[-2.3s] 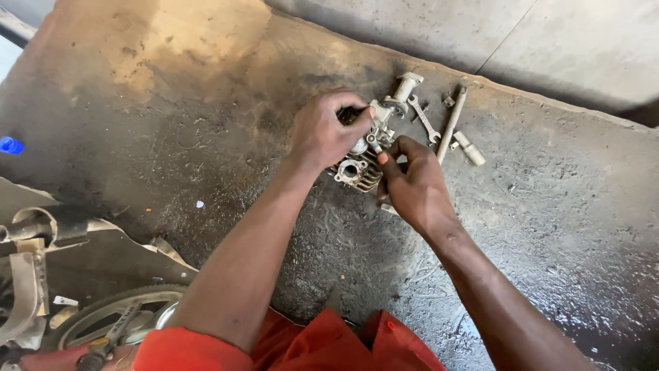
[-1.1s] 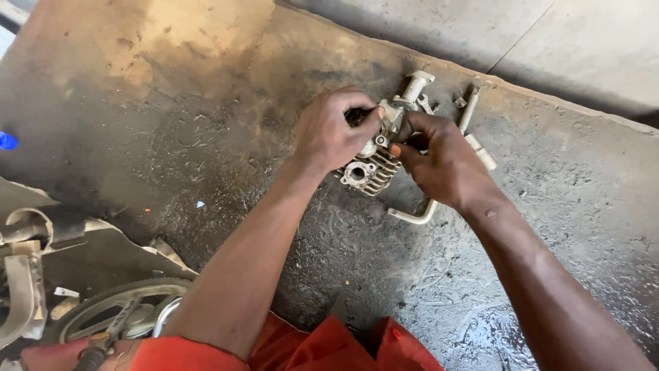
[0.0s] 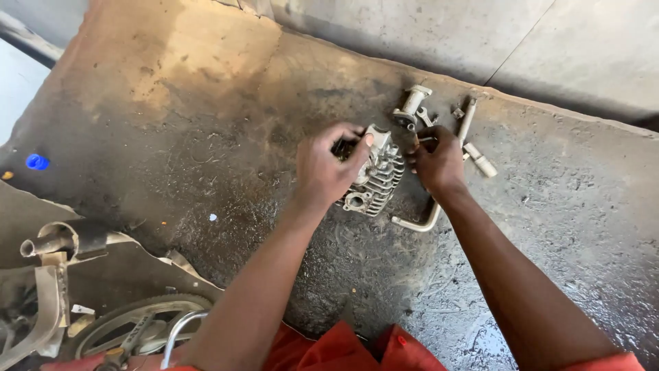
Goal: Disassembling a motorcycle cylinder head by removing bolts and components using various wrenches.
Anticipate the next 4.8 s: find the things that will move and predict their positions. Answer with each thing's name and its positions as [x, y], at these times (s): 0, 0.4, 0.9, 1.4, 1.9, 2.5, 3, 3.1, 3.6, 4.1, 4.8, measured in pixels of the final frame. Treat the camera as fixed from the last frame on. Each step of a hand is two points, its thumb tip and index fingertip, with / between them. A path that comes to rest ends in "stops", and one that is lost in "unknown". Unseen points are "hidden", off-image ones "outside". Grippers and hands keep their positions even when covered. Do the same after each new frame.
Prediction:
finned metal cylinder head: [371, 170] [374, 157] [377, 153] [374, 153] [373, 155] [375, 148] [370, 132] [372, 133] [369, 130] [369, 136] [369, 138]
L-shaped socket wrench handle: [436, 209] [436, 209] [454, 181] [480, 139] [410, 159] [402, 155] [399, 123] [396, 130] [393, 96] [416, 79] [390, 125]
small ring spanner: [418, 146] [398, 192] stops
left hand: [372, 141]/[360, 145] [382, 118]/[369, 126] [375, 110]/[379, 101] [372, 104]/[375, 111] [375, 101]/[372, 129] [376, 129]/[355, 99] [394, 176]/[359, 101] [393, 176]/[360, 101] [391, 174]/[362, 102] [394, 179]/[361, 101] [390, 181]/[360, 104]
right hand: [412, 145]/[416, 137] [451, 180]/[427, 178] [459, 190]/[437, 176] [477, 118]/[456, 108] [410, 158]/[394, 123] [395, 153]/[382, 150] [413, 145]/[390, 100] [411, 155]/[391, 154] [416, 147]/[392, 131] [424, 124]/[397, 82] [415, 150]/[387, 119]

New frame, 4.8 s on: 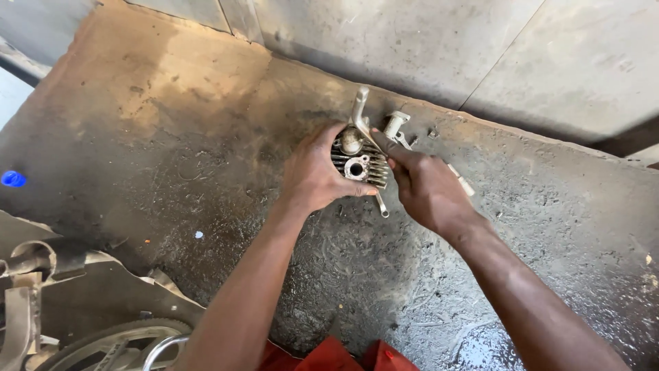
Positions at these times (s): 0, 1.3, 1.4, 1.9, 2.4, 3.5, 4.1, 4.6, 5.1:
L-shaped socket wrench handle: [377, 144] [374, 143] [379, 135] [384, 115] [372, 136] [383, 118] [379, 152] [377, 133] [364, 111]
left hand: [375, 196]/[346, 125] [376, 200]/[345, 128] [377, 201]/[346, 129] [373, 202]/[344, 127] [376, 205]/[347, 131] [377, 204]/[343, 129] [376, 197]/[342, 129] [376, 191]/[332, 128] [368, 180]/[335, 135]
right hand: [398, 168]/[371, 140] [392, 158]/[371, 137] [396, 149]/[372, 124] [392, 129]/[381, 86] [388, 151]/[362, 123] [398, 128]/[385, 133] [396, 169]/[373, 157] [422, 144]/[373, 119] [378, 119]/[377, 128]

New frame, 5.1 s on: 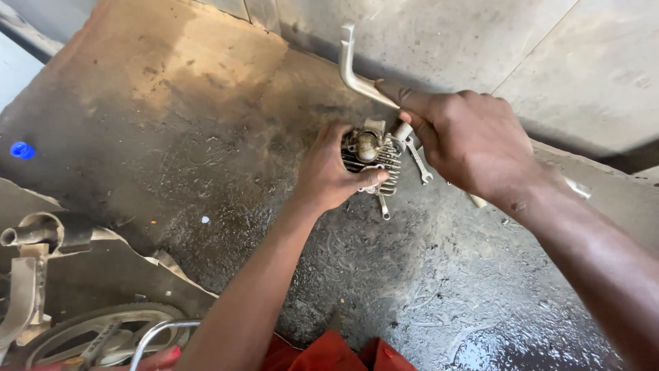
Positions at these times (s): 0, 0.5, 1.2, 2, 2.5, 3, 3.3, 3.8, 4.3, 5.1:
L-shaped socket wrench handle: [391, 103] [393, 146] [407, 156] [405, 163] [415, 155] [428, 136] [398, 167] [411, 143] [425, 136] [416, 145]
left hand: [387, 174]/[354, 128] [389, 183]/[355, 134] [393, 179]/[356, 131] [394, 181]/[355, 134] [393, 179]/[353, 132] [392, 177]/[352, 132] [393, 179]/[352, 131] stops
right hand: [405, 112]/[402, 122] [442, 166]/[403, 140] [422, 170]/[398, 141] [420, 174]/[399, 151] [424, 171]/[415, 155] [439, 154]/[427, 116] [413, 167]/[402, 140] [423, 161]/[407, 130] [436, 153]/[421, 116] [430, 159]/[413, 133]

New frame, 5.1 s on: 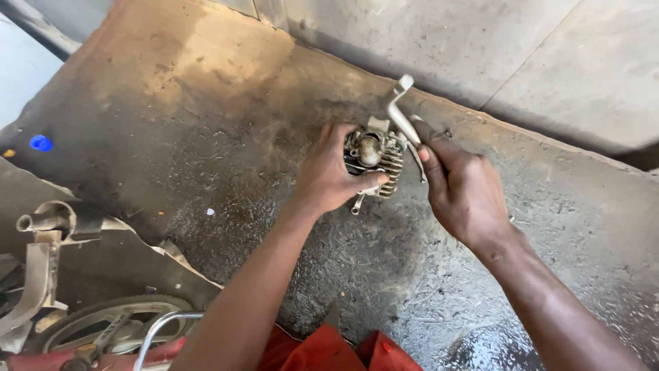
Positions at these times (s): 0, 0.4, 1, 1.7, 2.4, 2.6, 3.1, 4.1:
L-shaped socket wrench handle: [413, 138] [414, 137] [404, 150] [408, 139] [407, 149] [399, 139] [397, 153] [395, 127]
right hand: [426, 152]/[410, 127] [423, 150]/[410, 130] [417, 151]/[406, 143] [415, 153]/[400, 146] [417, 157]/[429, 170] [409, 151]/[413, 149] [443, 174]/[403, 139] [411, 140]/[396, 105]

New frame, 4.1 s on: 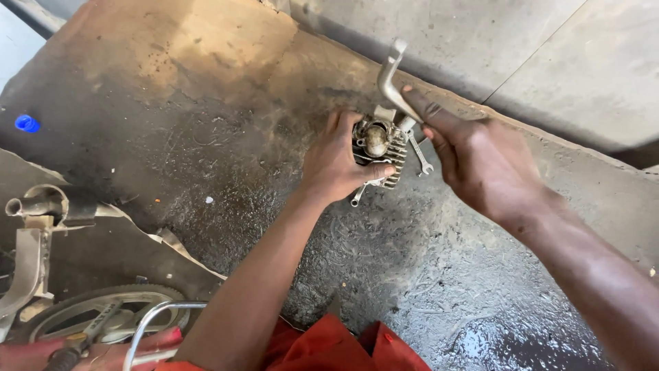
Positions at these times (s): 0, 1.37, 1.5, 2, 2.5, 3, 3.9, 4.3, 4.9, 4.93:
finned metal cylinder head: [376, 151] [377, 152] [377, 153] [375, 152] [378, 149] [378, 143] [375, 122] [377, 129] [377, 139] [377, 140]
L-shaped socket wrench handle: [412, 114] [404, 151] [407, 142] [422, 128] [462, 172] [456, 167] [469, 177] stops
small ring spanner: [359, 194] [359, 194] [359, 194] [359, 194] [359, 194] [359, 194] [371, 184] [425, 194] [414, 142] [414, 144]
left hand: [398, 170]/[359, 122] [400, 168]/[360, 119] [400, 170]/[361, 121] [396, 169]/[359, 121] [399, 167]/[360, 117] [400, 162]/[363, 110] [390, 132]/[356, 97] [398, 143]/[373, 96] [410, 145]/[375, 110] [410, 144]/[374, 110]
right hand: [427, 128]/[412, 92] [416, 164]/[399, 145] [420, 160]/[397, 134] [428, 147]/[409, 115] [454, 150]/[447, 136] [419, 194]/[419, 193] [357, 187]/[365, 202] [421, 201]/[421, 209] [414, 140]/[407, 164] [415, 140]/[406, 162]

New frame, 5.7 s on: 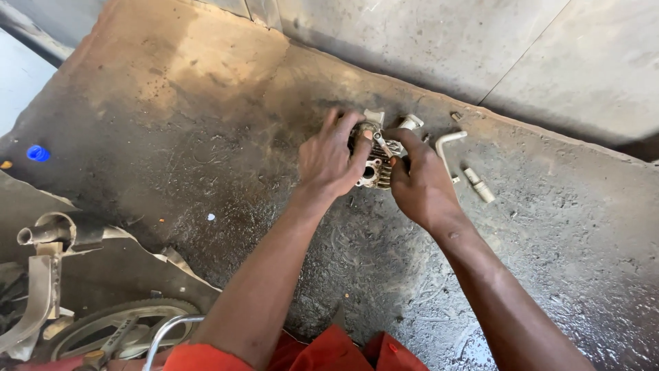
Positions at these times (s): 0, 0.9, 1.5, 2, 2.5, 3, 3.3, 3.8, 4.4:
small ring spanner: [392, 158] [404, 154] [392, 186] [396, 184] [401, 146] [404, 147] [393, 197] [381, 195] [387, 136]
left hand: [368, 139]/[364, 125] [369, 144]/[367, 132] [367, 142]/[369, 132] [368, 143]/[367, 132] [371, 142]/[366, 132] [368, 140]/[368, 131] [361, 139]/[367, 130] [352, 134]/[363, 131] [352, 127]/[359, 132]
right hand: [392, 164]/[377, 136] [383, 154]/[381, 155] [387, 161]/[387, 153] [380, 159]/[385, 169] [402, 155]/[390, 155] [406, 146]/[403, 174] [381, 152]/[380, 162] [377, 149]/[365, 163] [378, 145]/[391, 155]

